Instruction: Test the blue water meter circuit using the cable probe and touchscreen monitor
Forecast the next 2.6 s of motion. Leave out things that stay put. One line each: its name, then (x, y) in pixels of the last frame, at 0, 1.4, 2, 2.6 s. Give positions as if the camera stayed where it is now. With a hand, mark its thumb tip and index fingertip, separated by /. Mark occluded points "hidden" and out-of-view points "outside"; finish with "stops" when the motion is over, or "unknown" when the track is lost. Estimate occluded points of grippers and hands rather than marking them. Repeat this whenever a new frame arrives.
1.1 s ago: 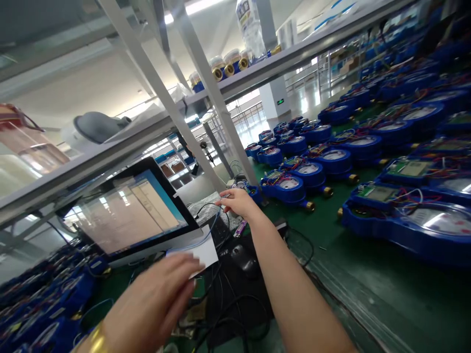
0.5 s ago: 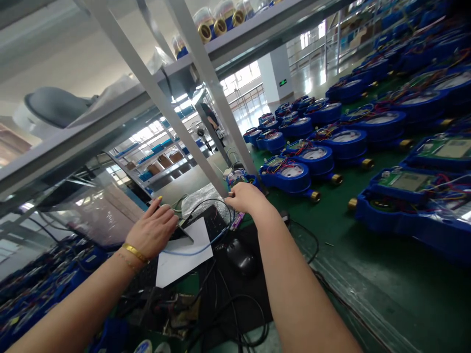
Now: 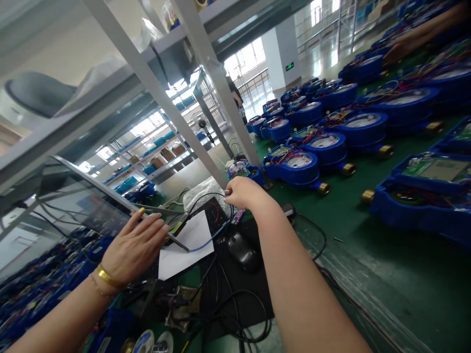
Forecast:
blue USB probe cable: (202, 245) (185, 266) (198, 257) (191, 253)
left hand: (163, 237)/(168, 230) (174, 216)/(169, 223) (183, 268)/(184, 263) (173, 261)/(174, 265)
right hand: (229, 200)/(228, 199) (222, 213)/(223, 216) (233, 208)/(228, 211) (238, 203)/(235, 205)

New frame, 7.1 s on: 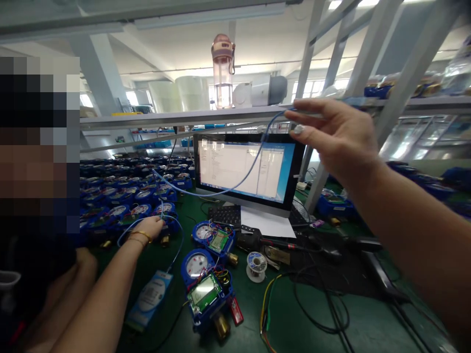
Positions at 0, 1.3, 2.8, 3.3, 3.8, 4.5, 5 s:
silver-backed touchscreen monitor: (245, 170) (245, 170) (245, 170) (254, 154) (263, 154) (287, 136) (306, 117)
blue USB probe cable: (221, 191) (94, 238) (317, 254) (319, 225) (352, 214) (344, 206) (343, 198)
left hand: (162, 222)/(164, 229) (100, 233)/(116, 227) unknown
right hand: (295, 135)/(294, 106) (95, 317)/(108, 316) (366, 192)/(358, 189) (298, 187)/(289, 186) (295, 200)/(282, 201) (307, 197)/(304, 196) (308, 194)/(304, 198)

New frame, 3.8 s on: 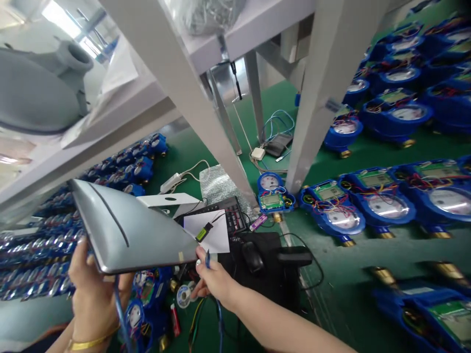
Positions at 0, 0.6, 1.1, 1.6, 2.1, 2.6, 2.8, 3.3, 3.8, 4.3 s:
silver-backed touchscreen monitor: (132, 230) (134, 213) (108, 212) (100, 224) (99, 232) (93, 238) (86, 243) (84, 242) (108, 225) (81, 238)
blue USB probe cable: (219, 324) (208, 321) (219, 292) (224, 278) (226, 321) (226, 322) (225, 324) (220, 336) (212, 334) outside
left hand: (132, 261)/(84, 238) (138, 257)/(133, 237) (154, 234)/(148, 208) (157, 223)/(162, 216) (159, 225)/(165, 216) (151, 235)/(161, 228) (147, 245)/(157, 237) (150, 244)/(156, 238) (153, 240)/(154, 236) (149, 245)/(154, 240)
right hand: (195, 264)/(196, 247) (238, 210)/(236, 209) (243, 202)/(241, 203) (244, 209)/(244, 211) (246, 226)/(239, 222) (257, 231)/(248, 226) (258, 233)/(251, 226) (248, 233)/(247, 232) (243, 232)/(243, 232) (233, 244)/(238, 241)

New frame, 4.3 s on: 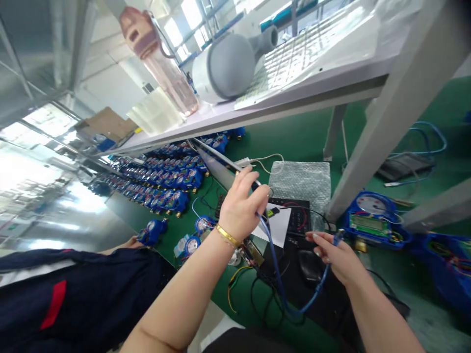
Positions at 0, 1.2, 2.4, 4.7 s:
silver-backed touchscreen monitor: (221, 169) (218, 189) (221, 187) (257, 167)
blue USB probe cable: (288, 308) (220, 316) (246, 312) (296, 239)
left hand: (266, 194)/(269, 192) (258, 203)/(272, 192) (201, 223)/(201, 214) (263, 183)/(260, 193)
right hand: (310, 235)/(309, 235) (270, 278)/(255, 260) (337, 261)/(325, 260) unknown

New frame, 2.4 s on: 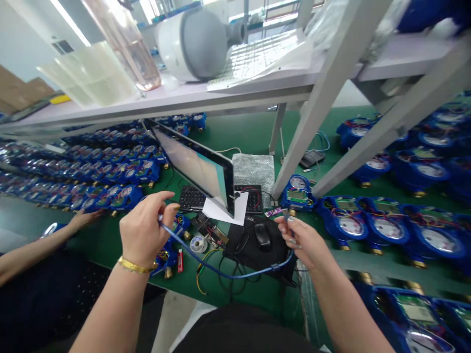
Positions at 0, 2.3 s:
silver-backed touchscreen monitor: (195, 167) (227, 149)
blue USB probe cable: (224, 275) (260, 205)
left hand: (176, 203)/(173, 196) (234, 162)/(231, 172)

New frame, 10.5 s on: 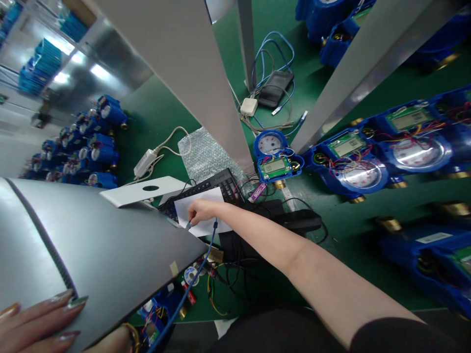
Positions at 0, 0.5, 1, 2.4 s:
silver-backed touchscreen monitor: hidden hidden (11, 247) (119, 227)
blue USB probe cable: (191, 284) (191, 285) (162, 236) (188, 241)
right hand: (191, 226)/(191, 222) (188, 231)/(187, 227) (235, 188)/(230, 186) (253, 241)/(255, 222)

